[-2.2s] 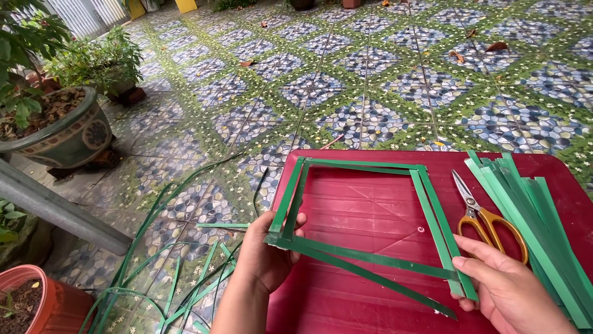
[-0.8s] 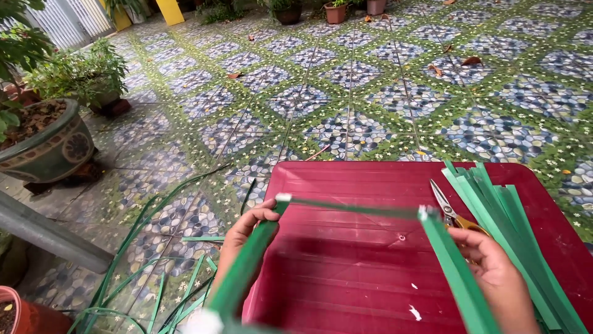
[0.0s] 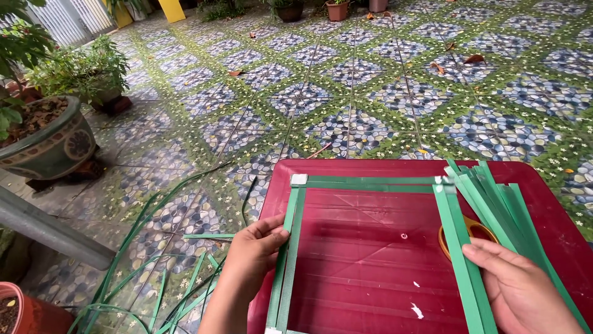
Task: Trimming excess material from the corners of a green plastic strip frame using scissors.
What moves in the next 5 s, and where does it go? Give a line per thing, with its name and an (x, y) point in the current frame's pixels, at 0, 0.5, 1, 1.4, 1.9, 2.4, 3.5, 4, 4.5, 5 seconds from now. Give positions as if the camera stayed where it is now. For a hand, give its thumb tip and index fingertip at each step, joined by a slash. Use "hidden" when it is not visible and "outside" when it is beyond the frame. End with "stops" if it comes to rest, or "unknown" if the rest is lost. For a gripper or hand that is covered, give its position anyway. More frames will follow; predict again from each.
green plastic strip frame: (375, 255) (376, 253) (378, 251) (375, 249) (366, 263) (362, 267) (362, 272) (342, 209) (333, 199) (338, 199)
gold-handled scissors: (468, 232) (468, 232) (468, 232) (468, 232) (468, 232) (468, 232) (468, 232) (468, 232) (468, 232) (456, 225)
left hand: (286, 233)/(287, 218) (288, 230)/(292, 229) (287, 229)/(291, 229) (282, 231)/(293, 220) (267, 211)/(275, 215) (264, 209)/(263, 210) (268, 211)/(272, 218) (196, 216)/(198, 209) (201, 220)/(202, 213) (209, 217)/(210, 217)
right hand: (469, 250)/(471, 237) (469, 247)/(460, 233) (469, 247)/(464, 233) (472, 247)/(470, 232) (460, 255)/(455, 241) (452, 255)/(450, 244) (453, 259)/(451, 240) (451, 253)/(442, 240) (438, 277)/(421, 281) (462, 261)/(464, 263)

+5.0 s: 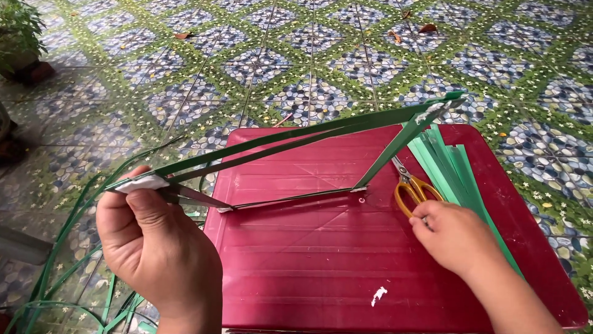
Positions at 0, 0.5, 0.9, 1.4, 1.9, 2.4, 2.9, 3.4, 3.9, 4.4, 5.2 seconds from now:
green plastic strip frame: (292, 163) (292, 164) (293, 166) (295, 165) (316, 161) (309, 217) (313, 226) stops
single green plastic strip: hidden hidden hidden hidden hidden (223, 195) (241, 207) (238, 210) stops
narrow white scrap: (378, 295) (378, 295) (378, 295) (360, 326) hidden hidden hidden hidden hidden hidden hidden
wide white scrap: (425, 221) (422, 225) (398, 275) hidden hidden hidden hidden hidden hidden hidden hidden
left hand: (136, 192)/(138, 191) (134, 193)/(139, 188) (141, 193)/(144, 183) (143, 193)/(146, 185) (181, 173)/(191, 163) (170, 238)/(208, 228) (231, 233)/(228, 217) (362, 303)/(357, 274) (360, 300)/(361, 286) (360, 301)/(361, 287) (359, 298)/(362, 282)
right hand: (415, 219)/(416, 221) (430, 211)/(424, 211) (423, 244)/(407, 245) (392, 289)/(357, 263) (427, 233)/(406, 227) (404, 221)/(396, 209) (386, 234)/(391, 215) (390, 233)/(391, 216) stops

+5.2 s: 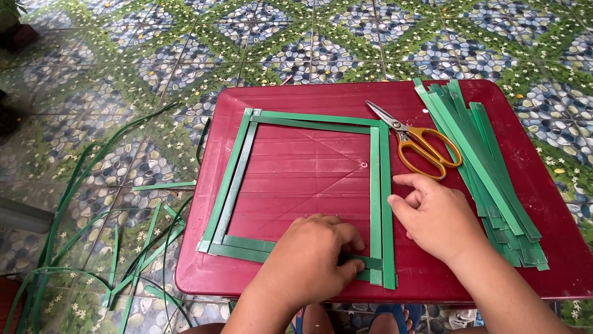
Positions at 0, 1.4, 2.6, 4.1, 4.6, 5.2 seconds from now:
left hand: (357, 266)/(360, 250) (362, 262)/(360, 250) (367, 257)/(367, 236) stops
right hand: (393, 196)/(393, 181) (395, 195)/(390, 187) (383, 208)/(379, 213) (382, 211)/(377, 211) (381, 212)/(376, 212) (380, 213)/(373, 208)

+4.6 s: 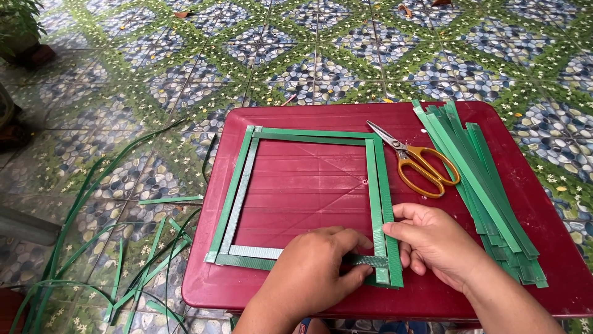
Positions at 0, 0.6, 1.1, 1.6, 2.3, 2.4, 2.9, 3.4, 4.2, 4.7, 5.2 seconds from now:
left hand: (367, 271)/(366, 248) (367, 271)/(366, 248) (367, 272)/(366, 248) (368, 271)/(365, 247) (369, 271)/(365, 247) (369, 270)/(367, 250) (368, 270)/(366, 253) (367, 270)/(364, 255) (366, 298)/(361, 260) (353, 276)/(361, 263) (367, 269)/(377, 277)
right hand: (382, 227)/(377, 227) (381, 227)/(374, 223) (383, 227)/(376, 219) (383, 226)/(382, 211) (384, 225)/(386, 209) (383, 225)/(382, 212) (382, 225)/(379, 213) (381, 226)/(378, 214) (384, 225)/(388, 207) (386, 221)/(387, 203) (388, 219)/(390, 201)

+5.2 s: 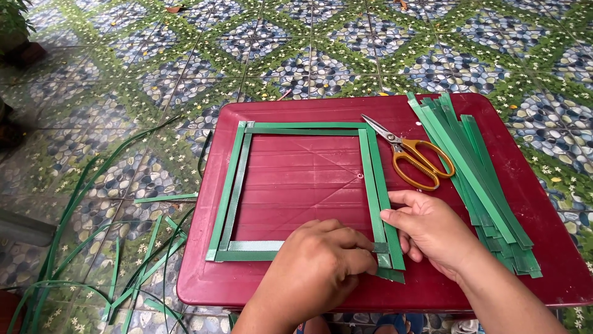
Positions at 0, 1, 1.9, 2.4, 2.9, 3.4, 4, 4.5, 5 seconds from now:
left hand: (362, 263)/(371, 271) (357, 266)/(374, 275) (366, 274)/(368, 258) (369, 271)/(369, 256) (370, 271)/(372, 256) (371, 268)/(373, 252) (373, 271)/(371, 247) (217, 209)/(222, 215) (231, 234)/(216, 240)
right hand: (383, 213)/(385, 195) (383, 213)/(384, 195) (381, 213)/(385, 194) (382, 214)/(381, 203) (382, 217)/(380, 225) (377, 225)/(375, 232) (376, 235)/(374, 239) (386, 225)/(375, 218) (393, 222)/(384, 216)

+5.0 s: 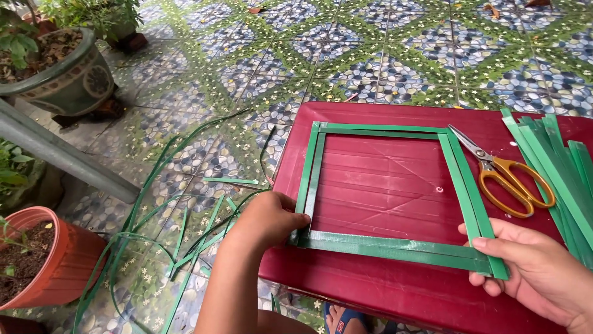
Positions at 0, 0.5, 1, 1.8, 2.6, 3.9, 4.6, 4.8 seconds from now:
green plastic strip frame: (389, 191) (391, 183) (392, 181) (392, 179) (394, 190) (394, 189) stops
single green plastic strip: (305, 181) (304, 167) (303, 160) (304, 153) (299, 157) (307, 168) (313, 174) (313, 172)
left hand: (306, 220)/(293, 223) (297, 206)/(291, 214) (293, 196)/(289, 202) (292, 197)/(287, 204) (292, 201)/(284, 209) (295, 215)/(293, 215) stops
right hand: (473, 242)/(462, 233) (475, 238)/(459, 227) (476, 239)/(459, 228) (475, 240)/(458, 229) (473, 239)/(458, 227) (474, 238)/(460, 226) (474, 236)/(459, 222) (475, 234)/(460, 221)

